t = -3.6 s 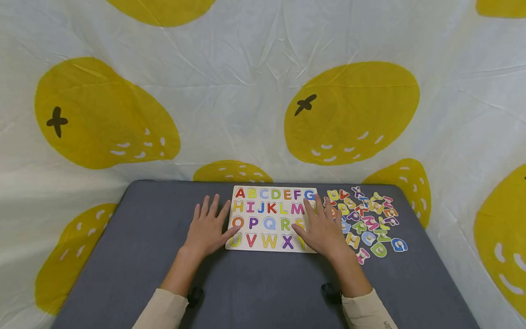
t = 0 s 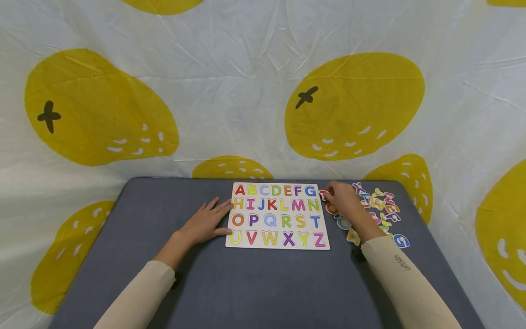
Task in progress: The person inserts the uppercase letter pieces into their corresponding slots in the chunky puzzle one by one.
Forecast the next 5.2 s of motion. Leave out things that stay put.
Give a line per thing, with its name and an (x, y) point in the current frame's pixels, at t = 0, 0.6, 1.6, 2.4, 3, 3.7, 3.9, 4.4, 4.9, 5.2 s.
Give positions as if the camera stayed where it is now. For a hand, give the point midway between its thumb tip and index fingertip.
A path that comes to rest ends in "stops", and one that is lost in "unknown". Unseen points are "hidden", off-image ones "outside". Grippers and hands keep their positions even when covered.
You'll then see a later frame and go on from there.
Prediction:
red letter A piece: (324, 195) (290, 192) (240, 190) stops
yellow letter B piece: (344, 205) (344, 205) (344, 205) (344, 205) (344, 205) (344, 205) (344, 205) (344, 205) (341, 201) (325, 196)
right hand: (331, 196) (298, 192) (247, 188) (243, 189) (251, 186) (308, 191) (330, 194) (350, 204) (346, 201) (330, 197)

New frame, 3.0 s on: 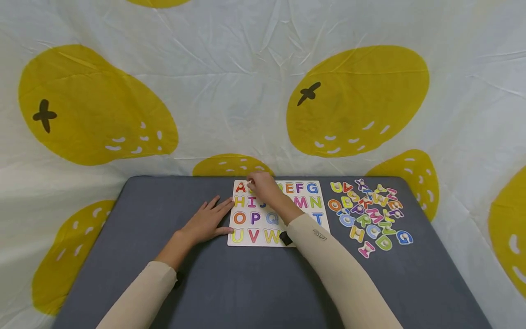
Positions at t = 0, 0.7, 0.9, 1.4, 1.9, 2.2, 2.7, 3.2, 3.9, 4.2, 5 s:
yellow letter B piece: (346, 202) (346, 202) (346, 202) (346, 202) (343, 198) (327, 193) (279, 188) (253, 188) stops
right hand: (252, 183) (310, 188) (333, 191) (352, 201) (349, 199) (333, 194) (285, 188) (260, 187) (256, 186) (263, 185) (325, 195)

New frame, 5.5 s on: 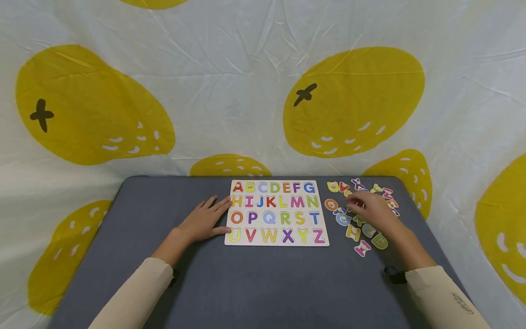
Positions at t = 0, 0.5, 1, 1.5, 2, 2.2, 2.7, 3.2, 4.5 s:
light blue letter C piece: (368, 229) (368, 229) (368, 231) (353, 217) (314, 202) (303, 197) (276, 189) (262, 188) (263, 187)
right hand: (353, 205) (373, 225) (374, 232) (361, 220) (321, 204) (308, 199) (280, 190) (266, 188) (310, 194)

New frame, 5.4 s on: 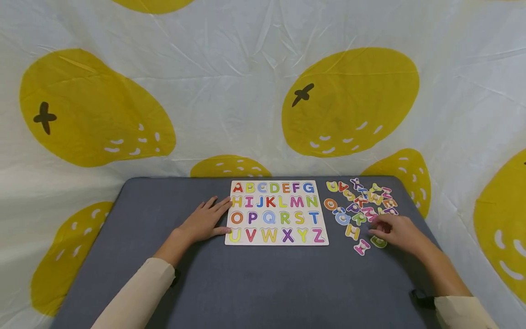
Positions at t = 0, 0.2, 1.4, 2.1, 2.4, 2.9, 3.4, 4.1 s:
green letter D piece: (378, 240) (378, 240) (354, 217) (305, 195) (277, 188) stops
right hand: (378, 233) (384, 239) (361, 220) (310, 197) (286, 190) (278, 188) (284, 188) (334, 193)

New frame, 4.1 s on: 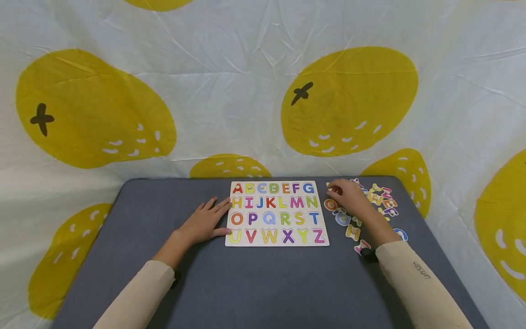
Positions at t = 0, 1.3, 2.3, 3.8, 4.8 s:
orange letter E piece: (390, 204) (389, 202) (324, 190) (286, 188) (285, 188)
right hand: (333, 193) (397, 202) (328, 191) (292, 189) (366, 196)

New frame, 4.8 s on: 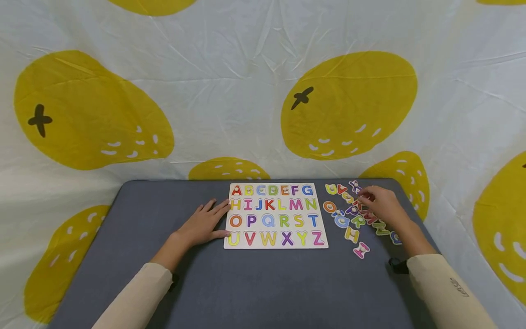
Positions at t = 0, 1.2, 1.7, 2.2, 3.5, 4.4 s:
purple letter F piece: hidden (388, 213) (372, 201) (337, 195) (295, 189) (295, 190)
right hand: (365, 199) (398, 216) (380, 204) (344, 196) (300, 189) (355, 204)

